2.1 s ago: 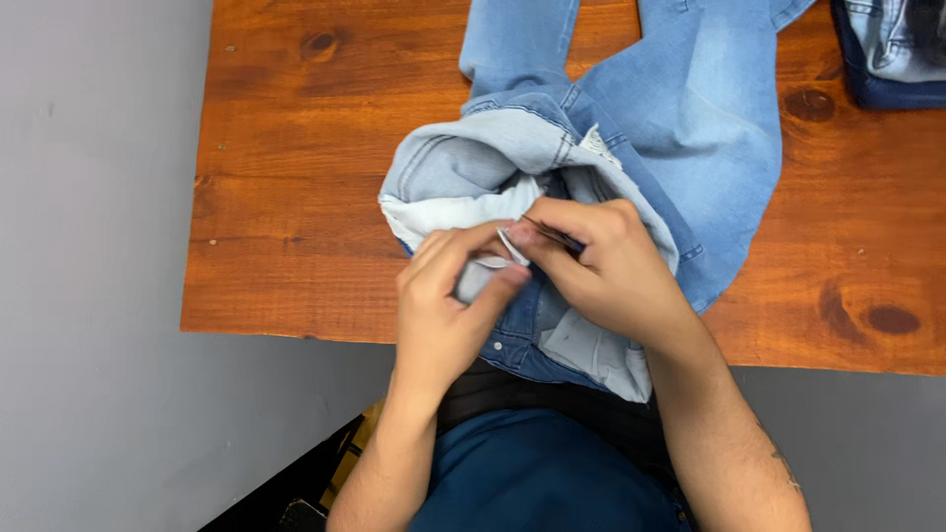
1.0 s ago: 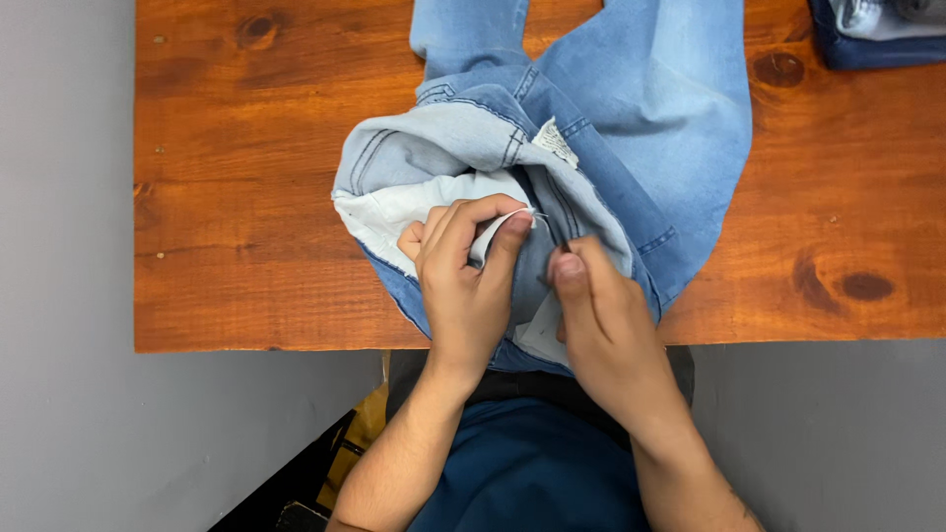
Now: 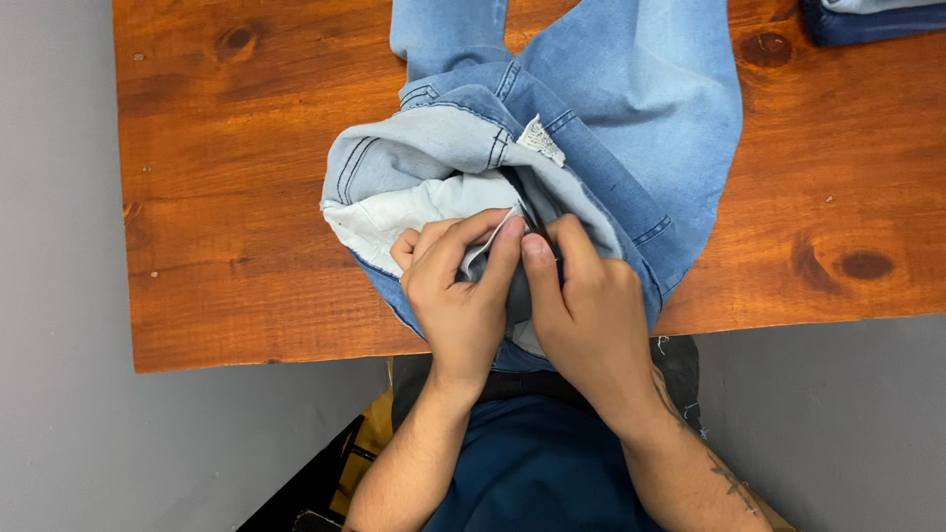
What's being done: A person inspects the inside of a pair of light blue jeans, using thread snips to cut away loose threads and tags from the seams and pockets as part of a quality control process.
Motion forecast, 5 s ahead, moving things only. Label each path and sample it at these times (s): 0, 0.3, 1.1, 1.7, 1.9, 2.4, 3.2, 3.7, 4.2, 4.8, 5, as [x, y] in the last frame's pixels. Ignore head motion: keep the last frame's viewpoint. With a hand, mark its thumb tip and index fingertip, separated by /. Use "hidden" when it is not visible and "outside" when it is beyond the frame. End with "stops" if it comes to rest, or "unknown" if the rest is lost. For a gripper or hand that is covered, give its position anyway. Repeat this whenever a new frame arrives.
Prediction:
light blue jeans: [544, 118] [542, 117] [548, 117] [543, 119] [544, 122] [548, 122] [545, 124] [544, 122] [544, 107] [537, 120] [521, 114]
thread snips with blue handle: [538, 226] [552, 240] [536, 223] [569, 242] [558, 243] [537, 243] [528, 235] [866, 291] [800, 218] [696, 103] [701, 112]
left hand: [517, 223]/[510, 216] [522, 224]/[511, 218] [520, 234]/[510, 225] [513, 235]/[510, 235] [517, 236]/[514, 235] [508, 238]/[510, 237] [521, 239]/[511, 233] [506, 245]/[502, 242] [437, 281]/[425, 263] [406, 301]/[402, 275] [418, 336]/[395, 322]
right hand: [533, 246]/[538, 265] [551, 262]/[539, 296] [552, 235]/[550, 288] [572, 269]/[580, 307] [563, 275]/[576, 321] [542, 274]/[558, 301] [539, 248]/[542, 299] [878, 325]/[824, 357] [812, 332]/[855, 287] [618, 162]/[598, 110] [619, 143]/[687, 182]

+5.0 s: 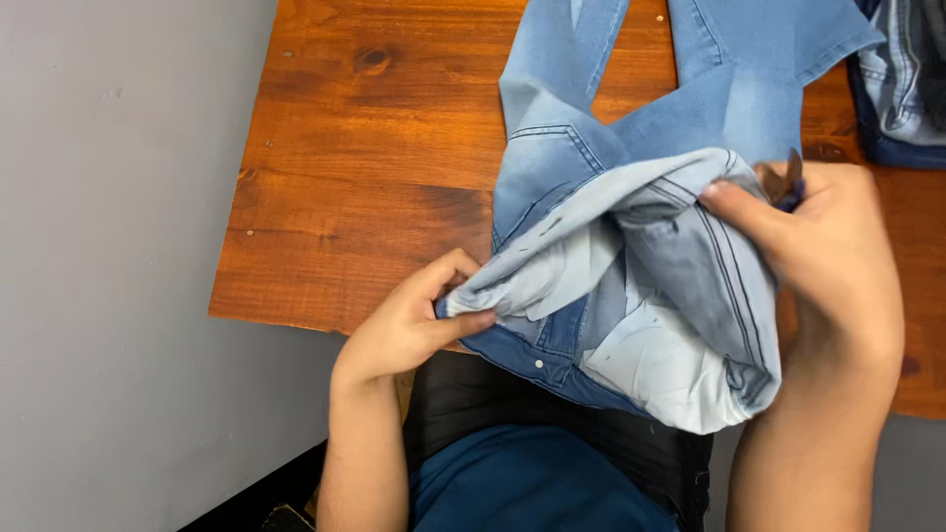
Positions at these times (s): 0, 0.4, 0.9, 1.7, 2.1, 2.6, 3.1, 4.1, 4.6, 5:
light blue jeans: [636, 155] [633, 157] [638, 164] [672, 169] [675, 170] [673, 170] [671, 172] [669, 173] [678, 186] [653, 187]
thread snips with blue handle: [786, 183] [612, 324] [612, 333] [701, 311] [709, 301] [669, 265] [661, 263] outside [916, 331] [767, 344]
left hand: [495, 324]/[478, 308] [505, 337]/[473, 228] [539, 336]/[489, 242] [624, 287]/[636, 268] [645, 285]/[646, 265] [629, 246]/[625, 246] [632, 252]/[628, 252] [602, 325]/[586, 278] [399, 287]/[406, 198] [478, 288]/[483, 239]
right hand: [706, 197]/[765, 238] [538, 308]/[529, 302] [550, 289]/[548, 282] [671, 274]/[664, 287] [672, 262]/[666, 272] [669, 276]/[659, 284] [664, 272]/[654, 287] outside [848, 336]/[815, 352] [706, 295]/[741, 273]

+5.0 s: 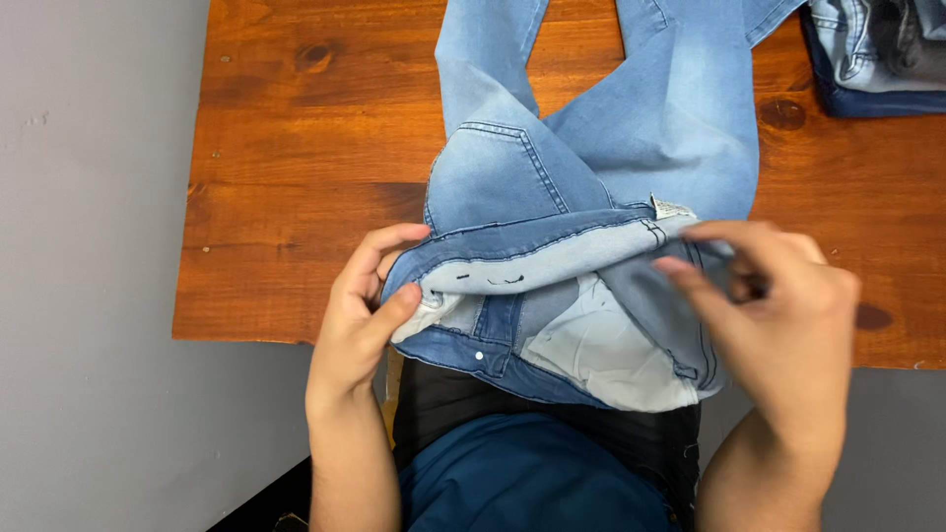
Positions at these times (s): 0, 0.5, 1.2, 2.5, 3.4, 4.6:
light blue jeans: [584, 170] [586, 162] [614, 162] [604, 168] stops
thread snips with blue handle: [715, 317] [543, 350] [620, 311] [672, 302] [658, 284] [651, 286]
left hand: [421, 290]/[426, 238] [459, 320]/[454, 224] [567, 306]/[550, 222] [570, 318]/[549, 225] [570, 327]/[554, 231] [575, 324]/[566, 236]
right hand: [657, 273]/[688, 247] [526, 293]/[523, 308] [619, 333]/[618, 309] [674, 320]/[684, 309] [658, 299]/[663, 296] [647, 306]/[656, 281]

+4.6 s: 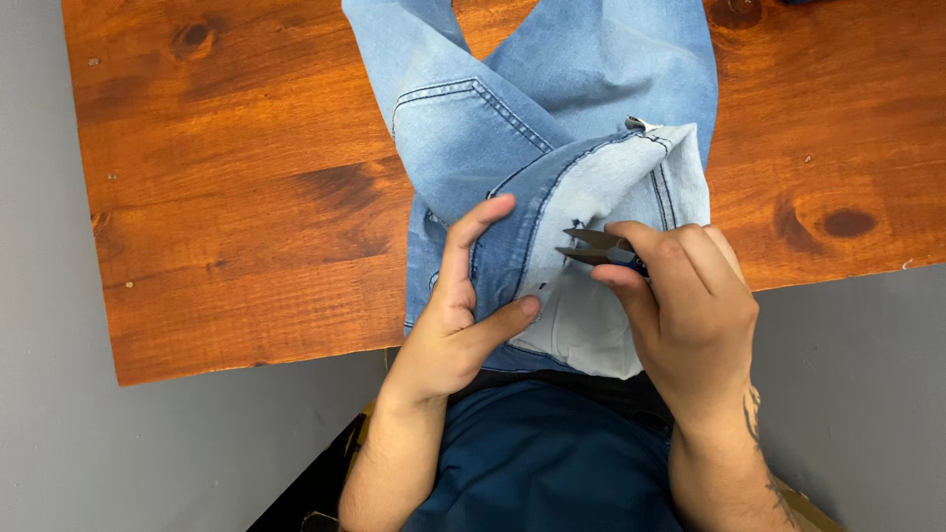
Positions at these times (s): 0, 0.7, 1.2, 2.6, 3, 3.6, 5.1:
light blue jeans: [535, 126] [534, 128] [536, 128] [536, 133] [496, 139] [487, 127] [510, 112]
thread snips with blue handle: [609, 250] [616, 237] [639, 253] [743, 252] [713, 254] [667, 257] [770, 259]
left hand: [533, 306]/[507, 210] [531, 308]/[508, 214] [532, 308]/[509, 216] [501, 320]/[465, 219] [308, 209]/[264, 125] [190, 237]/[149, 213] [627, 286]/[639, 280]
right hand: [606, 275]/[615, 241] [609, 260]/[621, 233] [638, 269]/[641, 260] [733, 287]/[743, 271] [804, 339]/[836, 284] [616, 237]/[614, 267] [711, 237]/[731, 296]

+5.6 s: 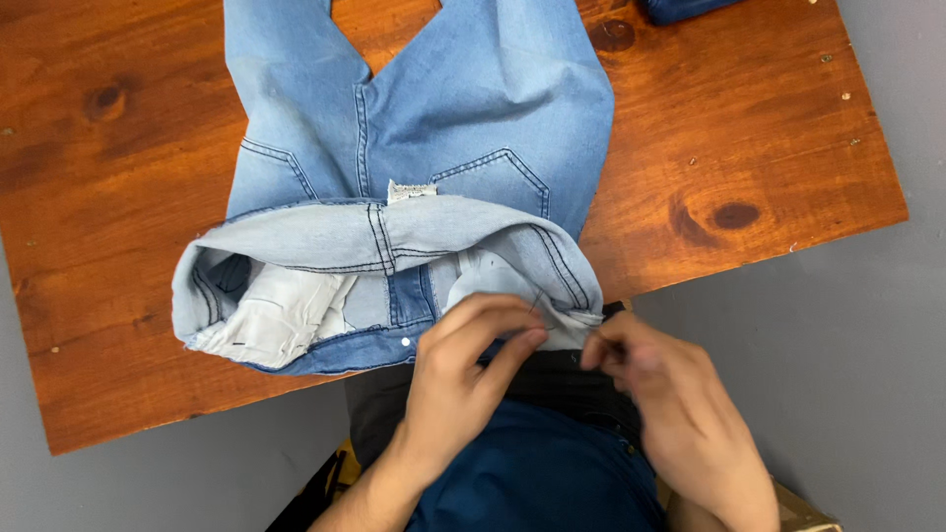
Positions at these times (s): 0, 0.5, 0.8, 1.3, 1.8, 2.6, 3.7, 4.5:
thread snips with blue handle: [606, 279] [569, 297] [585, 283] hidden hidden [575, 268] [620, 308] [594, 363]
left hand: [538, 338]/[542, 336] [533, 352]/[535, 350] [561, 322]/[555, 321] [550, 296]/[550, 275] [555, 295]/[561, 266] [553, 299]/[559, 252] [477, 248]/[495, 224] [392, 323]/[399, 394]
right hand: [631, 354]/[593, 373] [580, 318]/[623, 372] [604, 281]/[637, 338] [606, 250]/[623, 317] [616, 279]/[651, 340] [593, 267]/[627, 327] [596, 293]/[597, 283] [571, 307]/[574, 312]

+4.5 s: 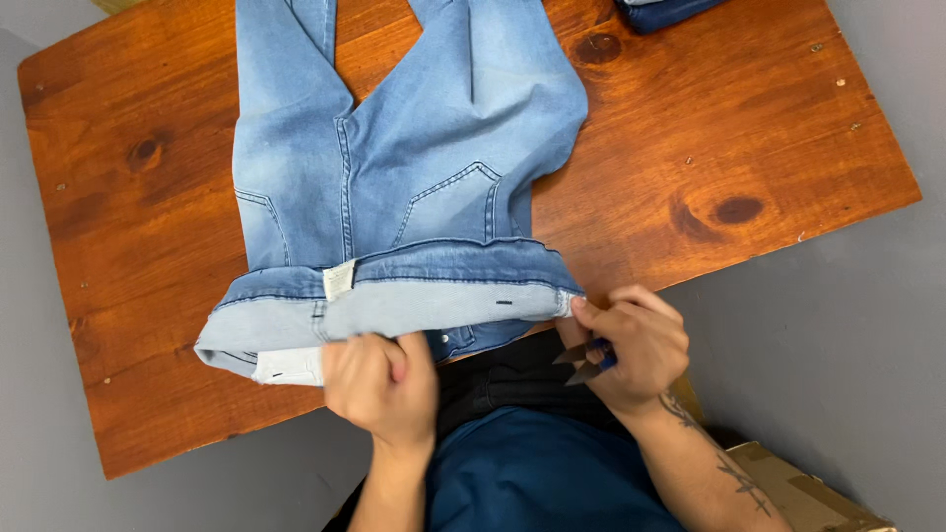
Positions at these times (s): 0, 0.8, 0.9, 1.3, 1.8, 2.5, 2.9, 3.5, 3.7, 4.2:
light blue jeans: [377, 177] [391, 168] [395, 163] [406, 173] [432, 172] [437, 170] [444, 171] [466, 155] [471, 143] [487, 143]
thread snips with blue handle: [594, 359] [596, 286] [619, 274] [701, 270] [717, 271] [738, 271] [760, 251] [756, 127] [711, 172] [773, 208]
left hand: [398, 332]/[407, 398] [533, 284]/[508, 200] [541, 288]/[496, 191] [477, 216]/[492, 228] [545, 300]/[550, 266] [569, 259]/[576, 256] [577, 319]/[537, 336] [573, 319]/[523, 280] [581, 227]/[540, 178] [588, 214]/[558, 181]
right hand: [568, 306]/[572, 311] [552, 284]/[539, 272] [561, 292]/[551, 288] [646, 254]/[653, 296] [688, 250]/[694, 300] [678, 272]/[685, 307] [695, 227]/[712, 211] [691, 131]/[661, 121] [678, 156]/[619, 161] [727, 180]/[682, 174]

